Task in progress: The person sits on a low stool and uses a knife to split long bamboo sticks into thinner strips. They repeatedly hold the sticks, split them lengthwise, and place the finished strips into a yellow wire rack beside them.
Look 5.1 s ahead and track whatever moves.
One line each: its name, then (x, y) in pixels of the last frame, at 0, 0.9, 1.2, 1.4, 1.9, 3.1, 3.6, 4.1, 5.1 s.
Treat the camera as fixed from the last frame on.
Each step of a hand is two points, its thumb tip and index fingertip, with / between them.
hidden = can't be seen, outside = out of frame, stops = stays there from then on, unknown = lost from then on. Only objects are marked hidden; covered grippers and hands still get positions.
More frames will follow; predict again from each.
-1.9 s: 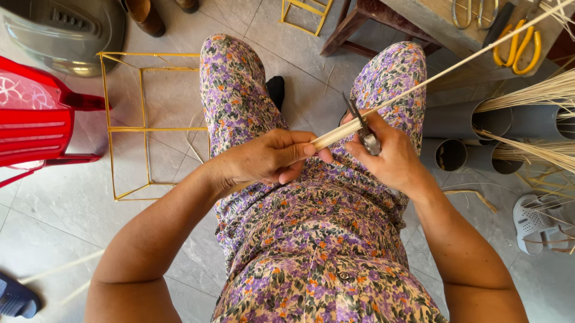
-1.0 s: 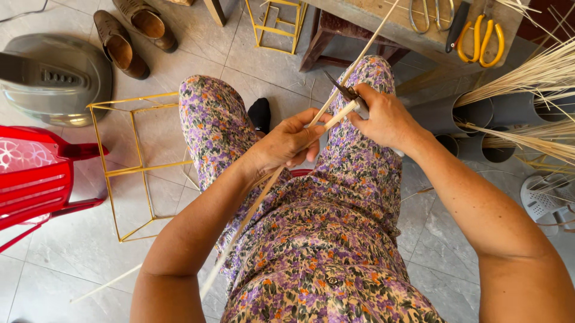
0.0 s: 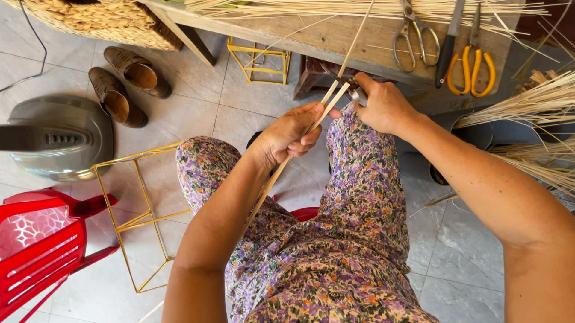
gray-handled pruning shears: (356, 92) (355, 85) (354, 73) (356, 81) (402, 169) (385, 159) (326, 153) (327, 150) (355, 159)
flat bamboo strip: (277, 175) (266, 147) (253, 176) (254, 178) (246, 194) (341, 144) (377, 153) (378, 147) (368, 143)
flat bamboo strip: (329, 93) (312, 80) (243, 185) (245, 201) (243, 200) hidden (369, 146) (369, 143) hidden
long thin bamboo stick: (357, 37) (337, 59) stops
left hand: (319, 105)/(337, 117) (301, 90)/(316, 103) (292, 89)/(304, 101) (277, 92)/(288, 103) (256, 120)/(266, 119) (339, 197)/(338, 166) (342, 208)/(343, 198) (341, 202)/(338, 205) (344, 198)/(337, 182)
right hand: (355, 101)/(354, 85) (349, 93)/(351, 77) (343, 91)/(349, 83) (351, 102)/(371, 94) (383, 175)/(385, 171) (367, 179)/(359, 143) (320, 179)/(334, 142) (343, 156)/(332, 142) (327, 195)/(363, 149)

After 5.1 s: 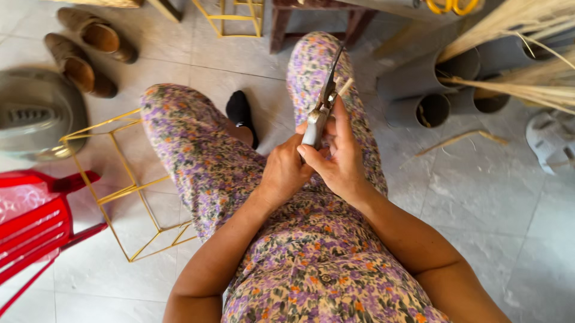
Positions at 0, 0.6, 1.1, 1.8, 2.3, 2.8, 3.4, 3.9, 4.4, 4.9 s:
gray-handled pruning shears: (323, 103) (445, 141) (430, 121) (427, 113) hidden hidden hidden hidden hidden hidden
yellow-handled scissors: (452, 5) (452, 5) (452, 5) (452, 5) (452, 5) outside (441, 138) (439, 120) (434, 116) (430, 111)
flat bamboo strip: (344, 88) (293, 106) (293, 121) (282, 125) (242, 100) (220, 81) (225, 90) (228, 92) (229, 93) (219, 87)
flat bamboo strip: hidden (291, 104) (291, 119) (279, 124) (239, 98) (216, 81) (221, 89) (225, 91) (225, 90) (214, 85)
left hand: (322, 152)/(313, 136) (286, 137)/(289, 108) (285, 145)/(289, 138) (275, 142)/(283, 143) (221, 162)/(236, 167) (203, 152)/(220, 156) (211, 151)/(230, 153) (211, 153)/(229, 154) (209, 155)/(229, 157) (203, 160)/(224, 158)
right hand: (299, 150)/(335, 93) (444, 136)/(443, 135) (440, 114)/(437, 120) (282, 109)/(275, 108) outside outside (448, 145)/(445, 136) (441, 116)/(440, 119) (410, 47)/(406, 46) outside

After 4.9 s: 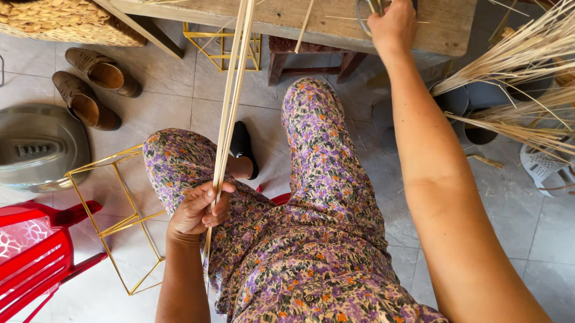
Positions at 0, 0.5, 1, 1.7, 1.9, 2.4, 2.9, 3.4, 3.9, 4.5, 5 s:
silver metal scissors: (372, 11) (403, 135) (443, 146) (420, 137) hidden hidden hidden hidden hidden hidden hidden
black-handled knife: (403, 8) (403, 8) (403, 8) (403, 8) outside (356, 80) (168, 182) (249, 130) (274, 104) (290, 96) (283, 94)
large yellow wire rack: (121, 218) (121, 218) (121, 218) (121, 218) (121, 218) (121, 218) (121, 218) (121, 218) (144, 235) (96, 192) (116, 129)
flat bamboo strip: (227, 121) (234, 131) (236, 131) (237, 131) (233, 134) (231, 155) (243, 168) (288, 172) (295, 166) (306, 162) (279, 176)
flat bamboo strip: (223, 119) (228, 130) (229, 129) (228, 129) (227, 130) (224, 148) (238, 163) (284, 185) (290, 179) (298, 177) (270, 191)
left hand: (210, 190)/(230, 189) (215, 186)/(235, 185) (217, 181)/(236, 180) (214, 186)/(235, 184) (212, 186)/(234, 183) (221, 188)/(235, 179) (236, 185)/(255, 177) (123, 257)/(114, 253) (185, 275)/(186, 269) (110, 183)/(109, 173) (171, 121)/(175, 133)
right hand: (374, 12)/(386, 4) (413, 149)/(408, 134) (448, 147)/(448, 153) (414, 61)/(417, 52) (393, 27)/outside (385, 64)/(397, 36) (248, 125)/(248, 116) (302, 76)/(307, 85) (320, 61)/(319, 71) (336, 54)/(330, 65) (327, 61)/(320, 66)

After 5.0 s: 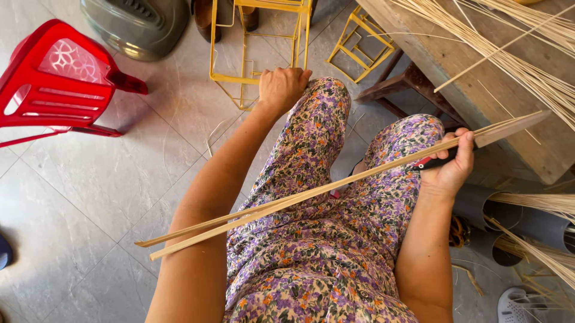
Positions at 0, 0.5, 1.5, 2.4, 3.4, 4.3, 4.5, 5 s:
black-handled knife: (481, 140) (483, 145) (482, 144) (484, 147) (483, 146) (485, 147) (485, 149) (491, 158)
large yellow wire rack: (259, 40) (265, 30) (271, 30) (264, 32) (267, 36) (278, 29) stops
flat bamboo strip: (346, 182) (335, 152) (341, 149) (341, 152) (343, 150) (345, 150) (343, 148) (339, 122)
flat bamboo strip: (328, 187) (317, 152) (322, 149) (322, 152) (324, 150) (326, 150) (325, 148) (321, 117)
left hand: (309, 73)/(298, 83) (322, 59)/(314, 44) (315, 63)/(312, 62) (322, 64)/(321, 63) (329, 48)/(322, 28) (299, 18)/(300, 25) (263, 13)/(266, 18) (182, 139)/(158, 122)
right hand: (473, 137)/(462, 135) (474, 138)/(461, 137) (475, 136)/(461, 136) (478, 138)/(463, 138) (477, 138)/(463, 138) (479, 138)/(465, 138) (478, 139)/(465, 139) (482, 145)/(469, 144)

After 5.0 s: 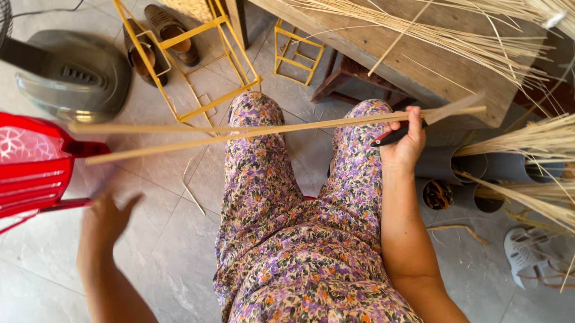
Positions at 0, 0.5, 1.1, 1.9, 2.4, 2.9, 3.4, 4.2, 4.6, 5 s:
black-handled knife: (429, 118) (402, 105) (502, 112) (441, 68) (413, 107) (396, 126) (324, 131) (269, 61) (303, 65) (323, 204)
large yellow wire rack: (196, 63) (196, 63) (196, 63) (196, 63) (196, 63) (196, 63) (196, 63) (202, 68) (219, 143) (219, 143)
flat bamboo strip: (287, 128) (308, 155) (181, 86) (242, 128) (309, 151) (289, 175) (220, 235) (210, 239) (212, 223) (218, 224)
flat bamboo strip: (270, 129) (298, 159) (401, 123) hidden hidden hidden hidden hidden hidden hidden
left hand: (141, 195)/(112, 187) (282, 180)/(282, 153) (158, 155)/(153, 138) (200, 198)/(202, 184) (233, 202)/(236, 193) (249, 208)/(250, 190) (276, 170)/(280, 147) (256, 185)/(264, 168) (251, 189)/(260, 175) (268, 203)/(279, 191)
right hand: (420, 109)/(410, 111) (378, 106)/(372, 108) (496, 99)/(486, 101) (416, 72)/(418, 67) (392, 106)/(387, 98) (364, 131)/(361, 134) (303, 145)/(296, 149) (256, 66)/(256, 69) (307, 63)/(288, 67) (343, 219)/(307, 176)

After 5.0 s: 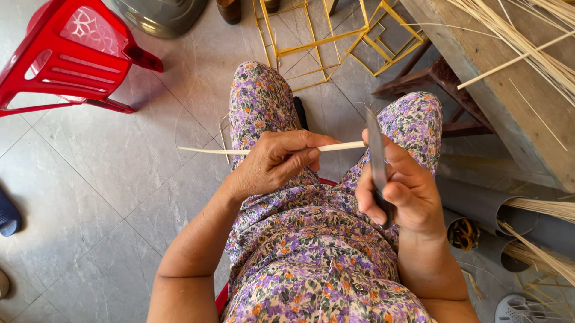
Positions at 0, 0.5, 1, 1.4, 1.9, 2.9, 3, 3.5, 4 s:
black-handled knife: (378, 169) (368, 193) (373, 204) (377, 207) (375, 210) (373, 197) (373, 196) (370, 194) (390, 188)
flat bamboo strip: (261, 152) (259, 160) (263, 163) (267, 164) (270, 165) (269, 166) (268, 164) (272, 167) (271, 159)
left hand: (317, 151)/(331, 144) (334, 173)/(349, 164) (337, 186)/(353, 178) (343, 187)/(357, 180) (345, 192)/(355, 185) (347, 189)/(358, 183) (346, 187)/(355, 180) (351, 189)/(359, 182) (343, 179)/(349, 180)
right hand: (398, 189)/(371, 137) (393, 204)/(355, 165) (398, 216)/(360, 177) (401, 216)/(363, 184) (399, 220)/(372, 187) (395, 205)/(376, 183) (396, 204)/(378, 183) (393, 197)/(368, 187) (412, 199)/(369, 173)

